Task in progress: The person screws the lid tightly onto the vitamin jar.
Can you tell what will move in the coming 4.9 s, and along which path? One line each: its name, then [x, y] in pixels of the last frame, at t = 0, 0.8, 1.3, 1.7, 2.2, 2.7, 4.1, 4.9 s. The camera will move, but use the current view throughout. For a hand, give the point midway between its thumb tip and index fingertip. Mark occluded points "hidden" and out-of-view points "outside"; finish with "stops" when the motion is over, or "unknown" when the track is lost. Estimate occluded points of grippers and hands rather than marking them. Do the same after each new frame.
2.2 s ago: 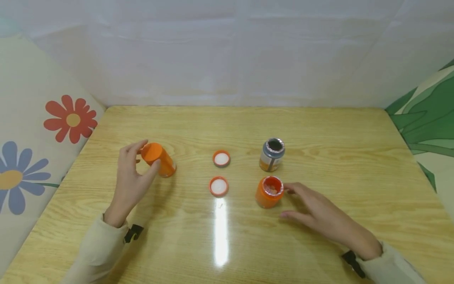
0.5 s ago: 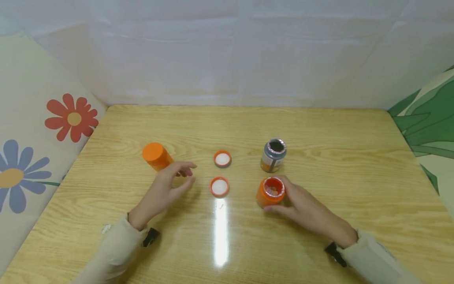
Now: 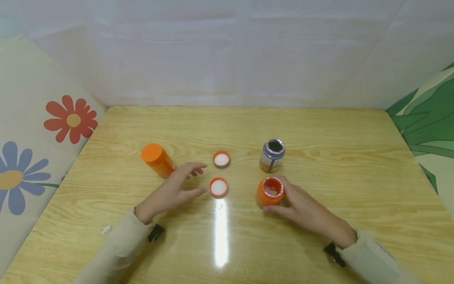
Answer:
orange vitamin jar: [270, 193] [270, 193] [270, 193] [270, 193] [270, 192] [270, 193] [269, 197] [266, 204]
orange lid with white liner: [219, 187] [219, 187] [218, 187] [218, 187] [217, 184] [216, 183] [217, 191] [220, 196]
left hand: [207, 180] [218, 186] [220, 189] [220, 190] [220, 188] [219, 186] [222, 194] [225, 199]
right hand: [267, 197] [268, 197] [267, 198] [267, 198] [267, 198] [268, 198] [267, 206] [264, 211]

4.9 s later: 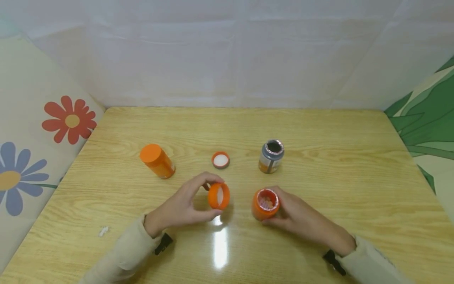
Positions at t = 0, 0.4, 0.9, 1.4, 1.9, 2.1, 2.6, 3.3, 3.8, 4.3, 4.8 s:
orange vitamin jar: [265, 204] [265, 206] [264, 206] [263, 207] [262, 208] [260, 208] [259, 210] stops
orange lid with white liner: [219, 196] [222, 199] [225, 200] [228, 202] [234, 203] [237, 204] [243, 204] [253, 205] [257, 205] stops
left hand: [224, 200] [226, 202] [230, 203] [232, 205] [237, 207] [240, 207] [247, 209] [258, 209] [261, 209] stops
right hand: [263, 211] [262, 213] [262, 213] [261, 213] [259, 215] [257, 216] [254, 217] [253, 215] [253, 220] stops

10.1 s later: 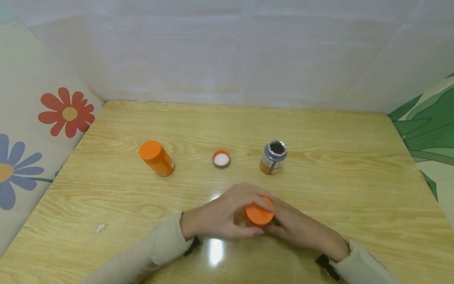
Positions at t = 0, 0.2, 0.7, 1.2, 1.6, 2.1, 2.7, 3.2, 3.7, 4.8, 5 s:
left hand: [270, 225] [271, 223] [268, 216] stops

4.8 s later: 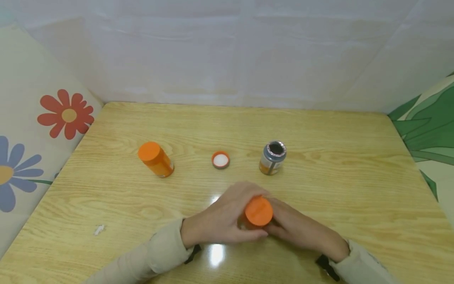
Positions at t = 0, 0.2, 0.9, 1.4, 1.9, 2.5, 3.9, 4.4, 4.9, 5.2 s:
orange vitamin jar: [258, 215] [258, 215] [258, 215] [258, 215] [258, 215] [258, 215] [258, 215] [248, 205] [233, 192] [222, 180]
orange lid with white liner: [259, 211] [258, 211] [258, 212] [259, 211] [259, 211] [258, 212] [258, 211] [248, 200] [231, 185] [220, 172]
left hand: [270, 217] [269, 218] [269, 217] [266, 216] [267, 218] [268, 217] [266, 217] [254, 204] [238, 188] [227, 174]
right hand: [255, 217] [255, 216] [255, 219] [255, 218] [256, 216] [255, 219] [255, 218] [260, 207] [274, 191] [280, 183]

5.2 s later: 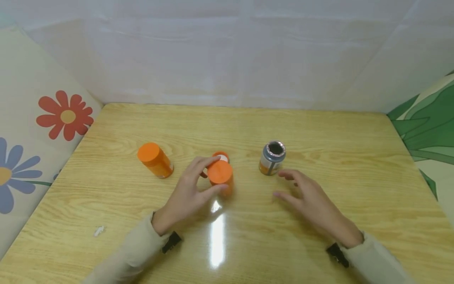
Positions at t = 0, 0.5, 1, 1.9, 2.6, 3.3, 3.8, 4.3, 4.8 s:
orange vitamin jar: [222, 181] [212, 170] [203, 161] [192, 147] [188, 145] [188, 140] stops
orange lid with white liner: [220, 173] [209, 162] [200, 153] [188, 139] [185, 136] stops
left hand: [226, 175] [214, 163] [204, 152] [188, 137] [185, 135] [196, 149] [209, 156] [215, 156] [222, 158]
right hand: [280, 183] [285, 174] [282, 164] [272, 156] [270, 157] [269, 158] stops

